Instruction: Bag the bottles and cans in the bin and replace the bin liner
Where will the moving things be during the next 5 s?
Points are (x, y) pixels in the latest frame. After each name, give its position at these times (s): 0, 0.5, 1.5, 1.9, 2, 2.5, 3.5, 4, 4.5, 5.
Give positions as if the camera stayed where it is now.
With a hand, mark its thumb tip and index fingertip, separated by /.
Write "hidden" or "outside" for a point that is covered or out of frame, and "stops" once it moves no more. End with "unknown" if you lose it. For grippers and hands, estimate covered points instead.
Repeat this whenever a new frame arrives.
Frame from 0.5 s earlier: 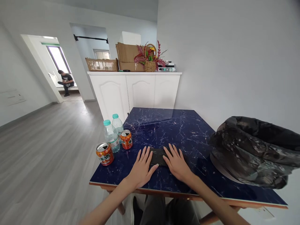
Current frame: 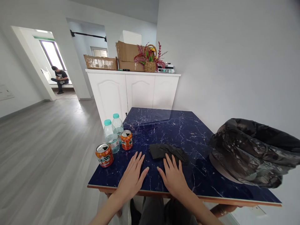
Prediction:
folded black bin bag: (168, 153) (189, 134) (201, 135) (203, 138) stops
right hand: (158, 169)/(162, 158) (187, 138)/(186, 137) (192, 135)/(200, 135) (184, 143)/(190, 139) (182, 150)/(188, 144) (183, 163)/(186, 153) (185, 164)/(187, 154) stops

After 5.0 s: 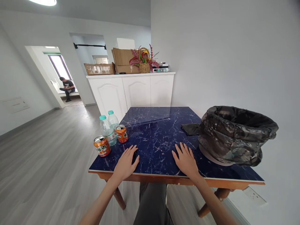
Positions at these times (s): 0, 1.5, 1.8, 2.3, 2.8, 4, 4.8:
mauve plastic waste bin: (232, 141) (201, 140) (175, 139) (164, 137) stops
translucent black bin liner: (235, 135) (203, 136) (176, 134) (164, 132) stops
right hand: (173, 152)/(176, 145) (201, 134)/(203, 127) (174, 132)/(175, 129) (177, 140)/(182, 128) (187, 148)/(184, 149) (190, 150)/(192, 159) (190, 150)/(191, 157)

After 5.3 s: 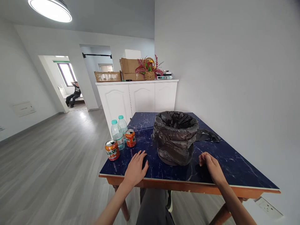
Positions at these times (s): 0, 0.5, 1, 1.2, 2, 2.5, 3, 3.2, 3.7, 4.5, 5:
clear bottle with teal cap: (123, 126) (123, 126) (123, 128) (123, 127) (176, 107) (173, 121) hidden hidden hidden hidden hidden
clear bottle with teal cap: (118, 135) (118, 135) (118, 135) (118, 135) (118, 135) (118, 135) (118, 135) (118, 135) (118, 135) (172, 103) (181, 128)
left hand: (147, 162)/(148, 155) (146, 154)/(149, 150) (125, 116)/(120, 113) (124, 118)/(121, 116) (172, 96)/(171, 87) (174, 118)/(174, 113) (175, 125)/(175, 127) (170, 110)/(168, 113) (121, 121)/(117, 117) (164, 99)/(165, 89) (169, 106)/(172, 103)

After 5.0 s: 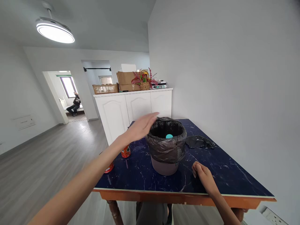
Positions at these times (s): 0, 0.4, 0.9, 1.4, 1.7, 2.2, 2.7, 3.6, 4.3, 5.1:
translucent black bin liner: (166, 140) (166, 140) (166, 140) (166, 140) (166, 140) (166, 140) (166, 140) (166, 134) (166, 119) (166, 102)
clear bottle with teal cap: (169, 137) (169, 137) (169, 137) (169, 137) (169, 137) (169, 137) (169, 137) hidden hidden (163, 108)
orange soda can: (126, 152) (125, 151) (130, 120) (160, 136) (160, 136) (160, 136) (160, 136) (160, 136) hidden hidden
orange soda can: (109, 167) (109, 167) (109, 167) (109, 167) (109, 167) (113, 138) (163, 128) (170, 133) hidden hidden
left hand: (155, 119)/(160, 115) (131, 141)/(129, 135) (129, 123)/(126, 113) (150, 129)/(152, 122) (119, 143)/(118, 137) (117, 142)/(113, 133) (166, 130)/(159, 116) (146, 125)/(143, 127) (148, 103)/(148, 104) (139, 76)/(136, 77)
right hand: (194, 164)/(197, 173) (194, 164)/(196, 172) (193, 164)/(196, 174) (193, 164)/(196, 173) (194, 166)/(196, 174) (194, 166)/(196, 174) (193, 164)/(196, 173) (186, 128)/(186, 129) (183, 108)/(184, 107) (195, 77)/(198, 76)

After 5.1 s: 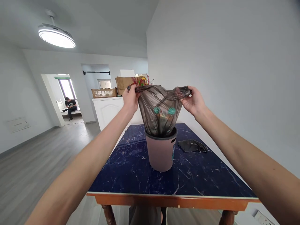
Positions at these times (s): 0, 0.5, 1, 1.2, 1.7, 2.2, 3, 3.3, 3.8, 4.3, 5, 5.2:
translucent black bin liner: (160, 109) (130, 107) (105, 150) (108, 159) (119, 184) (130, 192) (131, 192) (133, 195) (134, 192) (135, 192) (133, 193) (131, 192)
clear bottle with teal cap: (171, 113) (139, 111) (89, 173) (93, 179) hidden hidden hidden hidden hidden hidden hidden hidden
clear bottle with teal cap: (157, 115) (122, 118) (103, 166) (104, 176) (110, 199) (128, 212) (126, 208) (129, 217) (134, 217) (135, 217) hidden hidden
left hand: (136, 86)/(133, 87) (72, 79)/(64, 80) (73, 127)/(66, 131) (79, 134)/(69, 142) (80, 159)/(76, 167) (79, 202)/(77, 200) (92, 161)/(90, 173) (113, 174)/(115, 176) (125, 175)/(128, 174) (127, 176)/(129, 176) (124, 167)/(124, 170) (122, 159)/(121, 165)
right hand: (187, 87)/(189, 87) (171, 69)/(175, 71) (143, 117)/(149, 121) (144, 128)/(149, 135) (159, 156)/(153, 154) (173, 163)/(167, 168) (172, 155)/(171, 168) (156, 169)/(155, 175) (144, 179)/(143, 183) (144, 181)/(143, 184) (146, 170)/(146, 176) (144, 164)/(143, 170)

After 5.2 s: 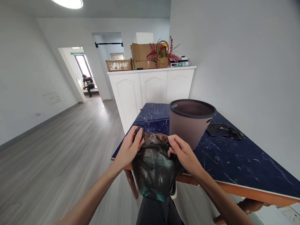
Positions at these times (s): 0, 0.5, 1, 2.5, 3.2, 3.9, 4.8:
translucent black bin liner: (156, 166) (157, 169) (157, 169) (157, 174) (156, 170) (155, 170) (153, 168)
left hand: (144, 131)/(142, 137) (158, 139)/(157, 146) (157, 141)/(158, 147) (156, 162)/(154, 138) (150, 151)/(150, 155) (158, 137)/(162, 143) (140, 137)/(144, 140)
right hand: (169, 139)/(167, 146) (169, 138)/(165, 138) (165, 141)/(161, 136) (157, 137)/(150, 140) (161, 152)/(161, 151) (163, 147)/(160, 150) (158, 162)/(158, 155)

